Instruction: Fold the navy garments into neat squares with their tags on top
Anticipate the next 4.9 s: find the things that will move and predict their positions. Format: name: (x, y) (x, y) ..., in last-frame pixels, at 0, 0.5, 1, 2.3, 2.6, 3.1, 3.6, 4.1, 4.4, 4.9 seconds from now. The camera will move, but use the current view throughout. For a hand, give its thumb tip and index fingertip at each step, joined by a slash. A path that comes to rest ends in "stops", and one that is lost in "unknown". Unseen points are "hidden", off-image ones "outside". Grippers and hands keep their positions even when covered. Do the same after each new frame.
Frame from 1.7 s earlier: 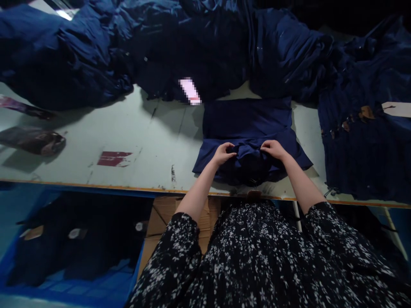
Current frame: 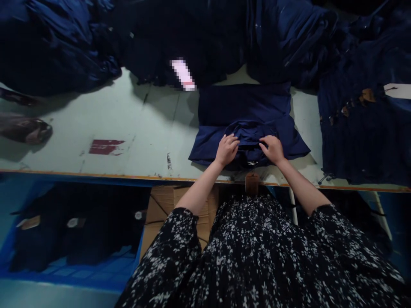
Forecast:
navy hooded garment: (247, 127) (248, 130) (248, 129) (248, 129) (248, 128) (247, 129) (247, 130) (248, 129) (248, 131) (246, 138)
brown paper hang tag: (252, 184) (253, 182) (252, 185) (265, 184) (259, 183) (262, 178) stops
left hand: (237, 146)/(242, 143) (249, 163)/(249, 166) (251, 172)/(250, 172) (248, 170)/(251, 169) (249, 163)/(253, 155) (237, 154)/(242, 149) (231, 154)/(231, 144) (232, 138)/(237, 130) (238, 140)/(241, 131) (243, 108)/(246, 101)
right hand: (258, 144)/(257, 141) (251, 167)/(255, 170) (257, 175)/(260, 171) (255, 172)/(259, 171) (255, 171)/(258, 174) (279, 161)/(277, 160) (287, 166)/(283, 165) (270, 140)/(267, 135) (256, 142)/(252, 133) (259, 102)/(257, 97)

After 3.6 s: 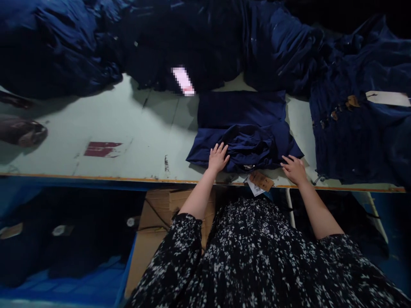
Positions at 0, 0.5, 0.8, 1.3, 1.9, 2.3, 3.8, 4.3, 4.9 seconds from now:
navy hooded garment: (243, 133) (245, 132) (244, 134) (243, 141) (247, 142) (243, 123) (245, 142) (244, 141) (244, 138)
left hand: (228, 156)/(229, 146) (229, 140)/(234, 133) (235, 143)/(238, 135) (240, 113)/(243, 107) (228, 101)/(227, 97) (219, 83)/(216, 84) (199, 117)/(198, 123) (199, 115)/(195, 121) (198, 120)/(195, 118)
right hand: (283, 168)/(279, 167) (266, 142)/(263, 138) (252, 145)/(249, 136) (255, 108)/(254, 103) (257, 101)/(261, 98) (265, 81)/(269, 81) (288, 112)/(287, 119) (286, 113)/(289, 118) (288, 114)/(289, 113)

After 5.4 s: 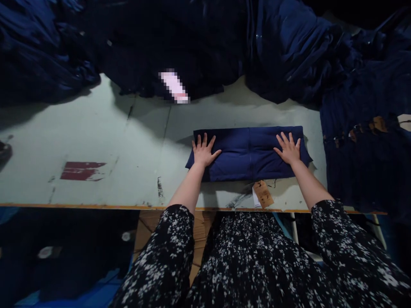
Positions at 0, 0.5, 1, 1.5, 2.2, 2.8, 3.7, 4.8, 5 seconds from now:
navy hooded garment: (249, 154) (250, 154) (250, 153) (251, 154) (250, 156) (251, 154) (248, 153) (248, 175) (248, 176)
brown paper hang tag: (263, 194) (263, 194) (263, 194) (263, 194) (263, 194) (263, 194) (263, 194) (249, 162) (248, 161)
left hand: (221, 150)/(215, 137) (229, 154)/(224, 142) (236, 165)/(231, 149) (231, 149)/(231, 142) (238, 135)/(234, 126) (223, 184)/(229, 170) (213, 159)/(218, 151) (241, 167)/(241, 154) (241, 167)/(241, 154)
right hand: (275, 148)/(276, 136) (273, 154)/(273, 141) (267, 165)/(266, 152) (267, 145)/(265, 141) (251, 133)/(252, 123) (274, 179)/(269, 168) (291, 155)/(286, 148) (250, 170)/(246, 157) (250, 164)/(245, 155)

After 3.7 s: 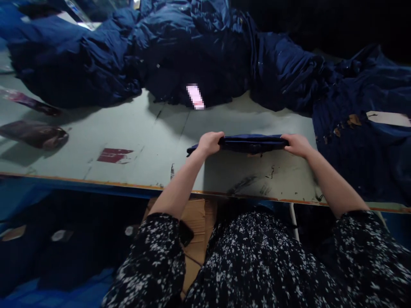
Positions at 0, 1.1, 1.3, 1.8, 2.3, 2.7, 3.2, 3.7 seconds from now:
navy hooded garment: (247, 143) (247, 168) stops
brown paper hang tag: (254, 155) (248, 151) (246, 148) (248, 152) stops
left hand: (218, 145)/(223, 141) (242, 160)/(242, 150) (242, 160)/(242, 150) (220, 157)/(225, 155) (197, 157)/(192, 158) (205, 158)/(203, 153) (222, 171)/(217, 159) (228, 152)/(230, 149)
right hand: (284, 147)/(279, 142) (249, 162)/(247, 152) (249, 155)/(245, 149) (272, 158)/(269, 157) (293, 150)/(296, 150) (291, 153)/(293, 148) (277, 169)/(279, 159) (262, 179)/(258, 176)

